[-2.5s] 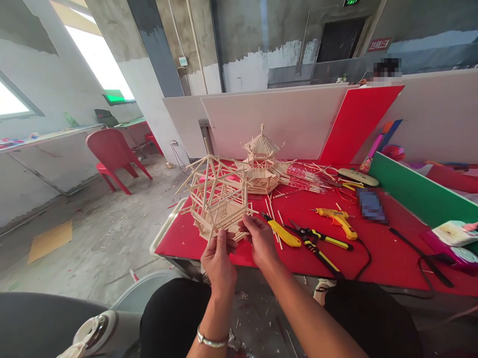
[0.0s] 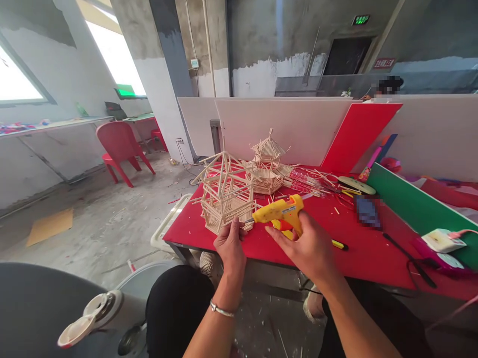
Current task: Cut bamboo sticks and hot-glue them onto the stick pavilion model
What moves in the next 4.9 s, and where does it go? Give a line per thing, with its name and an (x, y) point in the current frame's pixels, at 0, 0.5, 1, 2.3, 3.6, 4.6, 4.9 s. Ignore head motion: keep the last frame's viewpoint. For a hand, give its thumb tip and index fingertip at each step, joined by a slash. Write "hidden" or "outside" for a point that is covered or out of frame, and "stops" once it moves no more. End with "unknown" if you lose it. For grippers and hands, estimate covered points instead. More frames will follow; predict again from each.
yellow hot glue gun: (282, 211) (257, 209) (284, 211) (339, 220) stops
black and yellow cutting pliers: (336, 244) (336, 244) (336, 244) (336, 244) (336, 244) (336, 244) (329, 229)
thin bamboo stick: (243, 221) (243, 225) (249, 224) (278, 245) (291, 242) (271, 234) (272, 238)
left hand: (237, 219)/(241, 224) (241, 221)/(244, 226) (254, 226)/(257, 227) (278, 238)/(275, 245) (293, 228)/(288, 223) (275, 226)/(273, 225) (276, 230)/(274, 225)
right hand: (271, 227)/(288, 219) (258, 220)/(270, 212) (279, 222)/(292, 215) (313, 227)/(313, 222) (310, 222)/(305, 222) (300, 242)/(302, 222) (317, 250)/(325, 240)

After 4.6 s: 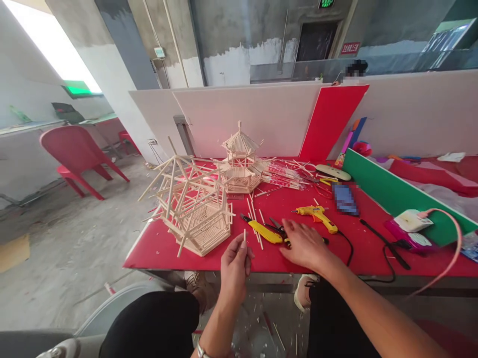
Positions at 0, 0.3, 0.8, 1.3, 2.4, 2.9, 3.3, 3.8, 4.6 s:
black and yellow cutting pliers: (282, 234) (292, 238) (297, 281) (256, 270) (255, 269) (258, 268) (259, 273) (279, 245) (304, 253)
thin bamboo stick: (245, 249) (245, 256) (246, 261) (241, 253) (241, 251) (242, 251) (244, 253) (244, 270) (235, 249)
left hand: (247, 240)/(248, 236) (246, 247)/(247, 237) (250, 259)/(244, 241) (244, 264)/(239, 248) (244, 266)/(241, 251) (247, 265)/(244, 249) (246, 268)/(244, 252) (245, 259)/(245, 253) (217, 249)/(212, 250)
right hand: (280, 247)/(281, 223) (298, 252)/(306, 238) (308, 297)/(267, 287) (263, 301)/(258, 252) (260, 300)/(253, 262) (263, 295)/(257, 255) (263, 303)/(255, 265) (285, 265)/(284, 240) (239, 259)/(237, 252)

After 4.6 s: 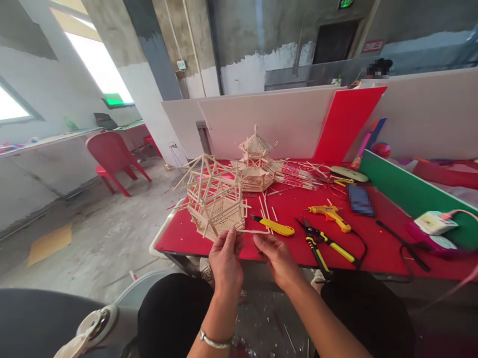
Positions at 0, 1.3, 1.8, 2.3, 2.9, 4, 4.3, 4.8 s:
yellow hot glue gun: (330, 214) (327, 211) hidden hidden (300, 224) (290, 232) (285, 229) (264, 218)
thin bamboo stick: (252, 232) (256, 227) (256, 229) (243, 225) (235, 219) stops
left hand: (237, 229)/(232, 232) (243, 229)/(239, 229) (241, 230)/(237, 230) (228, 225)/(224, 226) (221, 224)/(217, 227) stops
right hand: (256, 239)/(253, 236) (331, 214)/(335, 213) unknown

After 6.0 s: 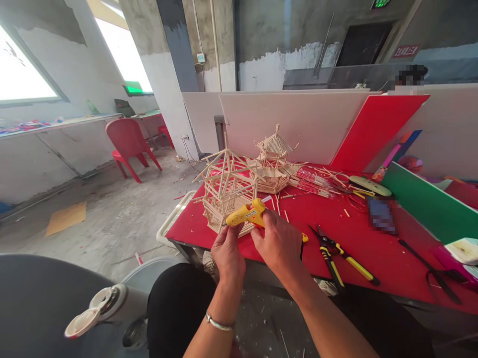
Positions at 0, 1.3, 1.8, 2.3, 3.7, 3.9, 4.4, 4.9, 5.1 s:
yellow hot glue gun: (248, 214) (293, 205) (292, 204) (292, 205) (346, 224) (358, 232) stops
right hand: (260, 225)/(260, 216) (299, 216)/(304, 213) (300, 216)/(303, 212) (303, 216)/(303, 209) (325, 222)/(328, 221) (276, 222)/(274, 223) (248, 213)/(249, 217) stops

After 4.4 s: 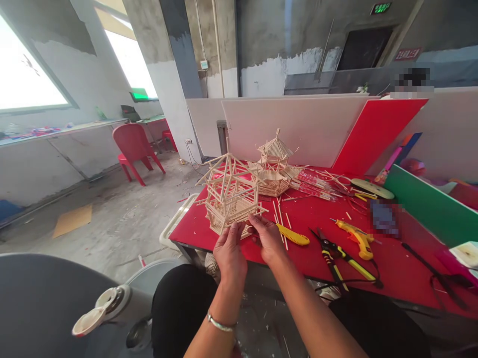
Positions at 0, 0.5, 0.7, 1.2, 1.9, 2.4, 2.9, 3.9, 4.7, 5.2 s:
left hand: (238, 224)/(234, 225) (238, 223)/(234, 225) (237, 223)/(233, 225) (237, 222)/(234, 224) (238, 224)/(234, 225) (238, 224)/(235, 225) (239, 224)/(237, 224) (242, 225)/(240, 223) (211, 233)/(203, 221) (217, 239)/(206, 222)
right hand: (250, 215)/(251, 219) (249, 213)/(250, 219) (249, 213)/(250, 219) (250, 213)/(249, 220) (250, 213)/(250, 220) (250, 214)/(250, 220) (249, 214)/(250, 220) (252, 214)/(251, 220) (252, 243)/(257, 227) (255, 236)/(252, 218)

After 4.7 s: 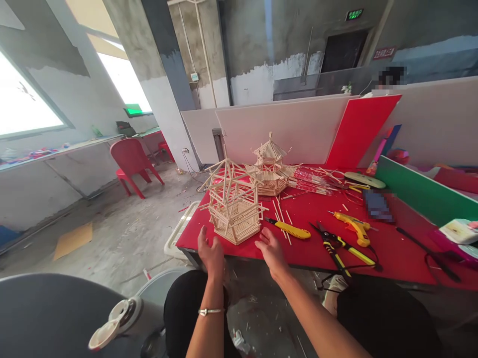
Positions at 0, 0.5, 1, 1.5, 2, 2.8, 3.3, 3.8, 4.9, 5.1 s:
yellow utility knife: (291, 230) (291, 230) (291, 230) (288, 226) (312, 223) (300, 221) (301, 228) (303, 235) stops
thin bamboo stick: hidden hidden hidden hidden (282, 217) (278, 220) (277, 224) (274, 226) (251, 227) (250, 226)
thin bamboo stick: hidden hidden hidden hidden hidden (286, 210) (281, 207) (292, 196) (274, 226) (272, 223)
left hand: (216, 236)/(208, 225) (222, 241)/(210, 226) (227, 243)/(220, 226) (232, 253)/(223, 236) (283, 234)/(285, 237) (278, 231)/(279, 236) (277, 236)/(279, 234) (284, 241)/(288, 243) (244, 226)/(245, 229) (244, 226)/(245, 228)
right hand: (256, 241)/(259, 226) (259, 234)/(254, 218) (261, 240)/(254, 225) (295, 235)/(297, 229) (311, 232)/(319, 225) (297, 230)/(295, 230) (278, 220)/(283, 215) (294, 200)/(291, 201) (264, 229)/(263, 233) (264, 226)/(262, 231)

